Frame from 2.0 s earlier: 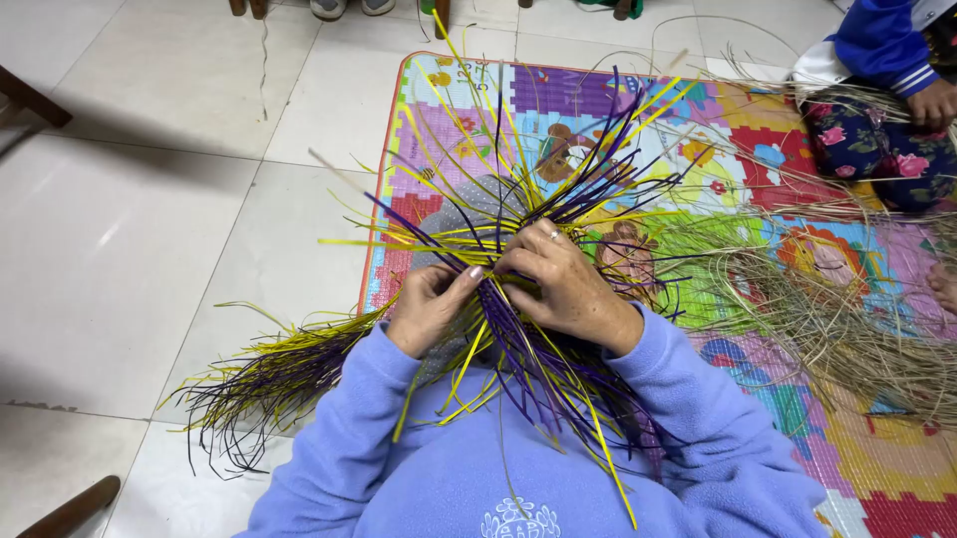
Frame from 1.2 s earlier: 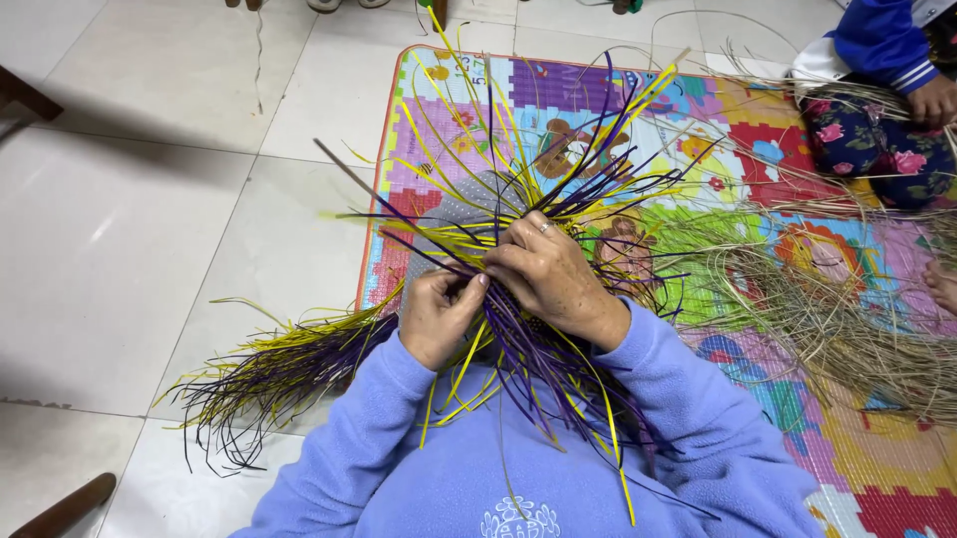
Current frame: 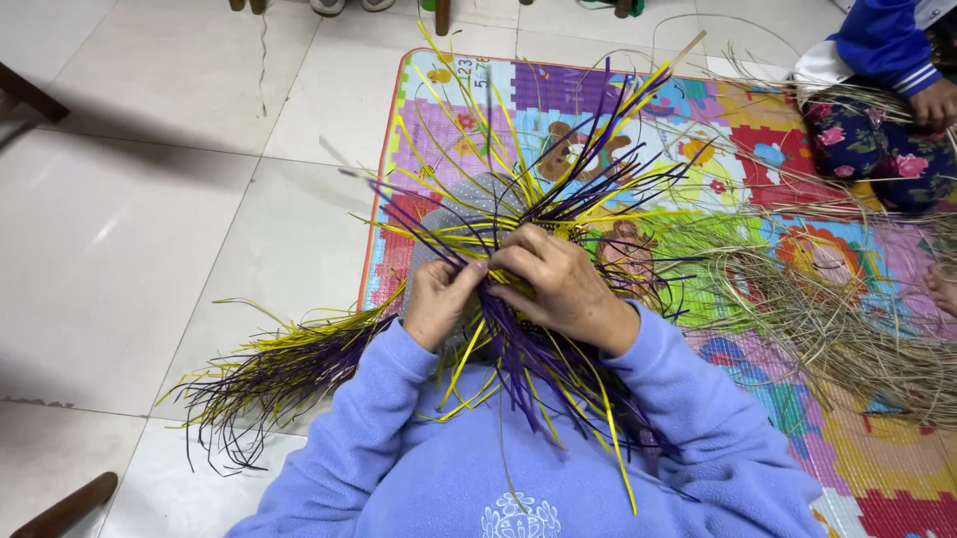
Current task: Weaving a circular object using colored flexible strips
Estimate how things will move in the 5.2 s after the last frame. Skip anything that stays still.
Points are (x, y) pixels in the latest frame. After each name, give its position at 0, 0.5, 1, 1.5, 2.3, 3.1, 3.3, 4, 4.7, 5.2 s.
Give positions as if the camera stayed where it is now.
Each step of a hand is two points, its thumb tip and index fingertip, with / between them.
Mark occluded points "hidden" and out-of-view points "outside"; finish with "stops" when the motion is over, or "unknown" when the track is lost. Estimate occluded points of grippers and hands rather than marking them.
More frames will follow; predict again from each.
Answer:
yellow and purple woven disc: (535, 262) (533, 265) (536, 261) (537, 255) (539, 261) (526, 256) (523, 258) (512, 246) (472, 233) (484, 238)
left hand: (483, 264)/(486, 273) (465, 282)/(467, 293) (468, 289)/(472, 290) (468, 282)/(481, 280) (476, 281)/(479, 284) (454, 274)/(460, 285) (476, 270)/(475, 274) (468, 256)/(466, 265) (429, 252)/(431, 261) (442, 250)/(441, 273)
right hand: (495, 285)/(496, 263) (506, 295)/(497, 267) (478, 274)/(480, 269) (495, 285)/(491, 285) (488, 269)/(483, 262) (483, 350)/(506, 323) (477, 347)/(508, 329) (528, 309)/(509, 285) (810, 288)/(796, 292) (933, 321)/(943, 309)

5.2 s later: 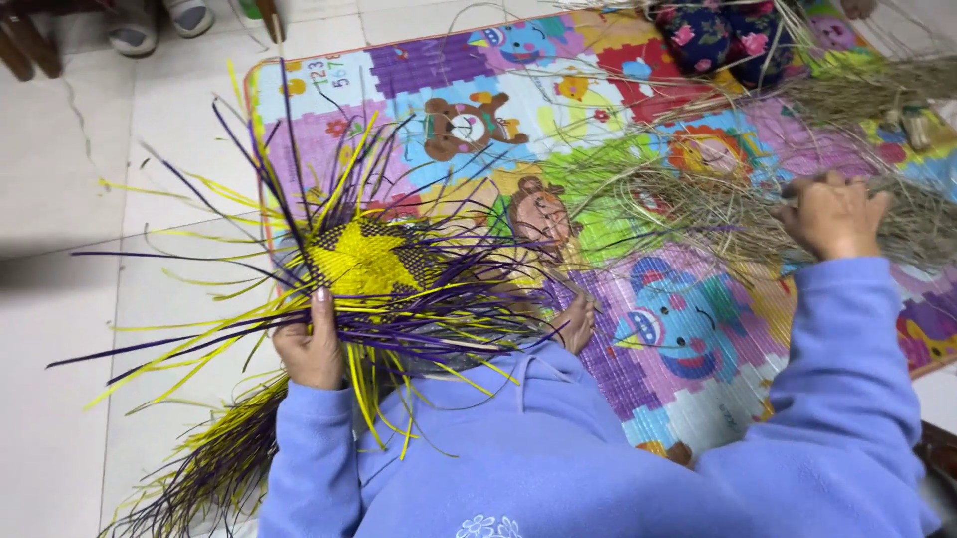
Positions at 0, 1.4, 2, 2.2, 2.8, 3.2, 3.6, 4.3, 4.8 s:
yellow and purple woven disc: (363, 266) (373, 283) (368, 283) (365, 282) (388, 264) (458, 264) (468, 275) (445, 260) (445, 260)
single purple strip: hidden (514, 253) (532, 238) (606, 201) hidden hidden hidden (346, 308) (320, 326)
left hand: (321, 296)/(330, 317) (334, 310)/(339, 311) (329, 313)/(336, 318) (327, 313)/(334, 318) (349, 293)/(346, 280) (411, 296)/(393, 291) (408, 323)/(389, 317) (294, 367)/(292, 363) (256, 395)/(257, 397)
right hand: (784, 207)/(789, 193) (538, 251)/(534, 257) (546, 226)/(541, 204) (530, 240)/(536, 241) (623, 227)/(621, 221) (464, 280)/(423, 283) (417, 301)/(409, 304) (466, 229)/(464, 228) (466, 215)/(472, 214)

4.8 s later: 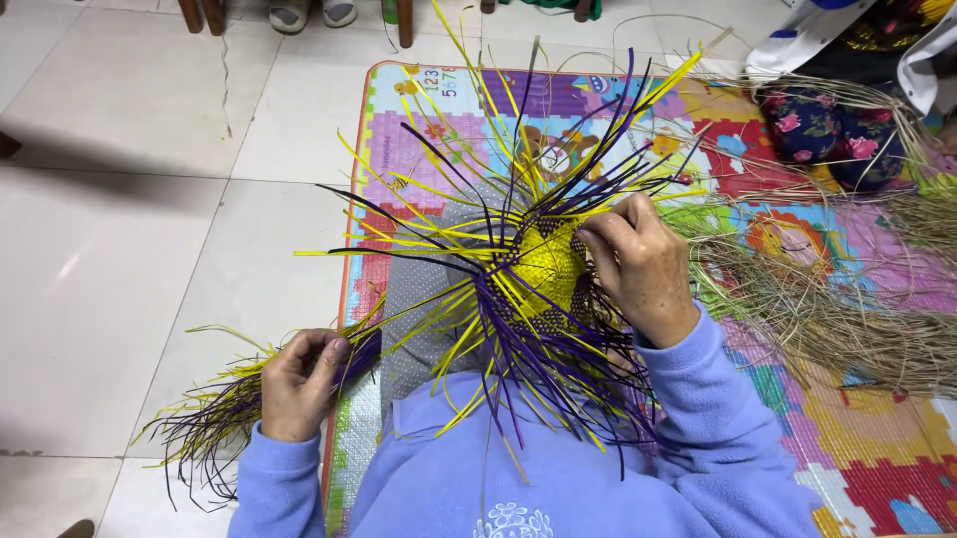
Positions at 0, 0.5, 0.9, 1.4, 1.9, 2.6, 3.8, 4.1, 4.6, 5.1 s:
bundle of yellow and purple strips: (247, 396) (247, 396) (247, 396) (247, 396) (247, 396) (272, 262) (300, 295) (300, 295) (289, 303) (281, 310)
single purple strip: (449, 291) (310, 315) (174, 369) (50, 418) (15, 481) stops
left hand: (342, 346)/(342, 348) (212, 353)/(212, 354) (312, 403)/(312, 410) (135, 525)/(144, 527) (244, 365)/(210, 349) (299, 280)/(274, 261) (323, 307)/(305, 294) (317, 312)/(299, 296) (305, 309)/(288, 295) (304, 308)/(287, 294)
right hand: (581, 229)/(587, 230) (567, 235)/(572, 232) (524, 254)/(530, 252) (528, 248)/(531, 247) (537, 259)/(537, 256) (563, 247)/(562, 247) (435, 227)/(430, 209) (430, 214)/(411, 191) (401, 254)/(386, 231) (402, 278)/(391, 271)

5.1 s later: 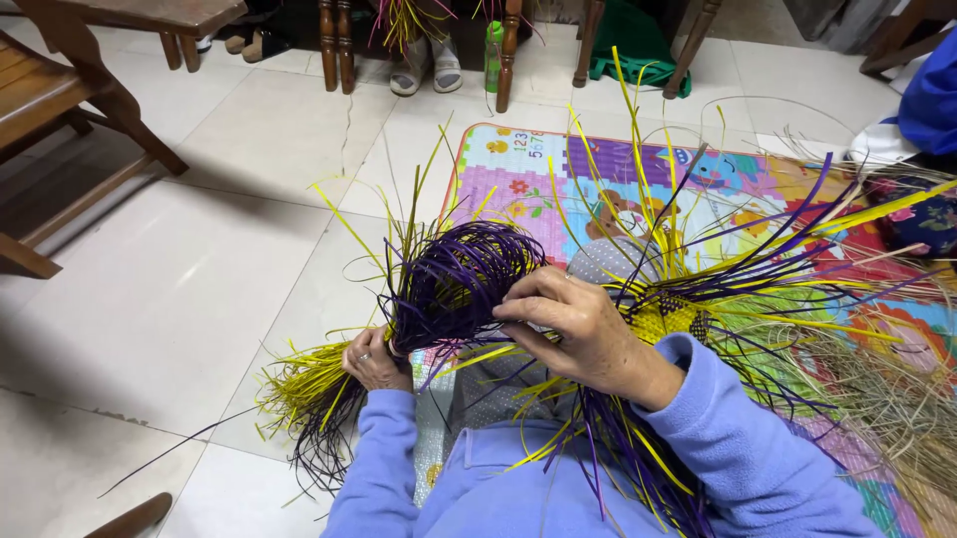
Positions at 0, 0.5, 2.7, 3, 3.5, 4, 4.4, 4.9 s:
bundle of yellow and purple strips: (398, 335) (397, 334) (377, 411) (418, 404) stops
single purple strip: (496, 314) (476, 311) hidden (685, 373) (561, 364) (574, 362) (731, 334) (720, 169)
left hand: (397, 338)/(387, 324) (395, 338)/(386, 325) (447, 363)/(447, 349) (400, 366)/(397, 355) (546, 369)/(554, 373) (567, 369)/(573, 363) (595, 347)/(599, 337) (626, 231)/(642, 225)
right hand: (507, 322)/(499, 314) (527, 303)/(497, 308) unknown

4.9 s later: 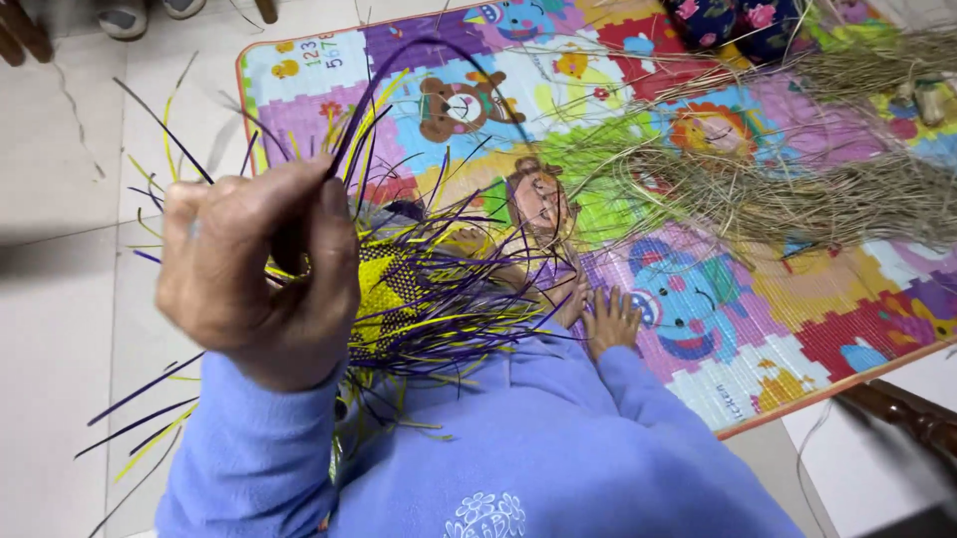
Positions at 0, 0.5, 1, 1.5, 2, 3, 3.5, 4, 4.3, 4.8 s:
single purple strip: (392, 63) (314, 120) (462, 213) (528, 255) (503, 239) (438, 310) (369, 330) (403, 240) (438, 247) (381, 316)
flat scraping blade: hidden hidden hidden hidden hidden (682, 299) (369, 324) (452, 86) (616, 18) (403, 244)
left hand: (324, 183)/(325, 175) (216, 307)/(202, 275) (436, 283)/(444, 270) (497, 281)/(487, 276) (490, 278)/(486, 274) (429, 345)/(426, 325) (388, 348)/(395, 336) (344, 345)/(346, 360) (259, 412)/(260, 433) (367, 340)/(376, 334)
right hand: (586, 319)/(601, 295) (582, 365)/(601, 335) (594, 369)/(618, 334) (884, 326)/(942, 306) (649, 295)/(649, 289) (644, 313)/(597, 270) (345, 300)/(384, 306) (443, 89)/(475, 124) (610, 21)/(625, 72) (416, 245)/(412, 228)

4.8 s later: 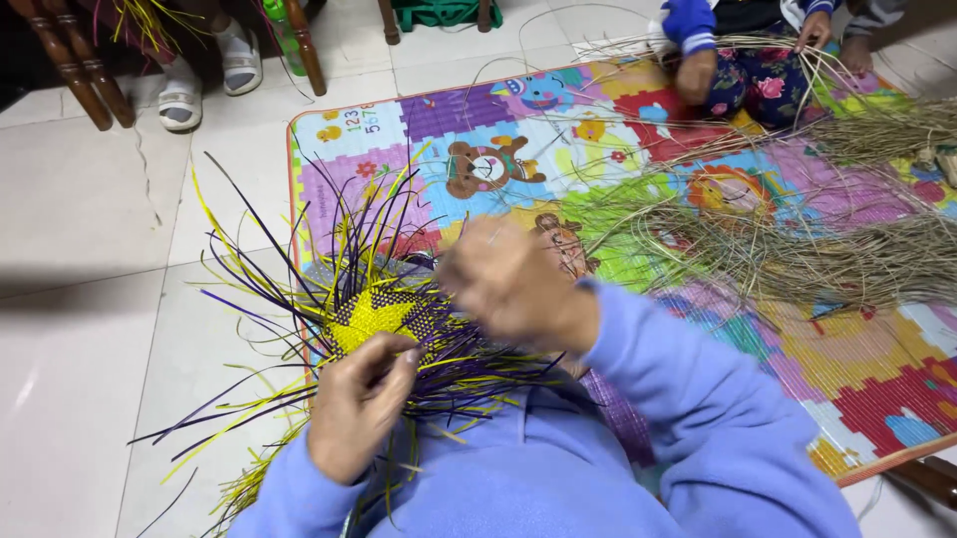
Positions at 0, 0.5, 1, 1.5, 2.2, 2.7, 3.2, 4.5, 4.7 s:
single purple strip: (422, 344) (397, 327) (424, 291) (252, 407) (399, 366) (395, 357) (406, 272) (392, 331) (368, 317)
flat scraping blade: (449, 276) (365, 289) (505, 122) (718, 15) (438, 384) (394, 359) (461, 105) (371, 273) (431, 140)
left hand: (409, 365)/(416, 361) (401, 351)/(407, 352) (343, 416)/(349, 413) (207, 486)/(226, 479) (383, 364)/(406, 367) (391, 364)/(392, 389) (351, 390)/(348, 415) (390, 373)/(395, 377) (305, 410)/(309, 414)
right hand: (460, 278)/(456, 263) (367, 290)/(396, 296) (497, 127)/(528, 161) (709, 1)/(714, 49) (387, 382)/(383, 351) (356, 345)/(389, 337) (448, 103)/(464, 149) (356, 266)/(388, 273) (426, 149)/(453, 187)

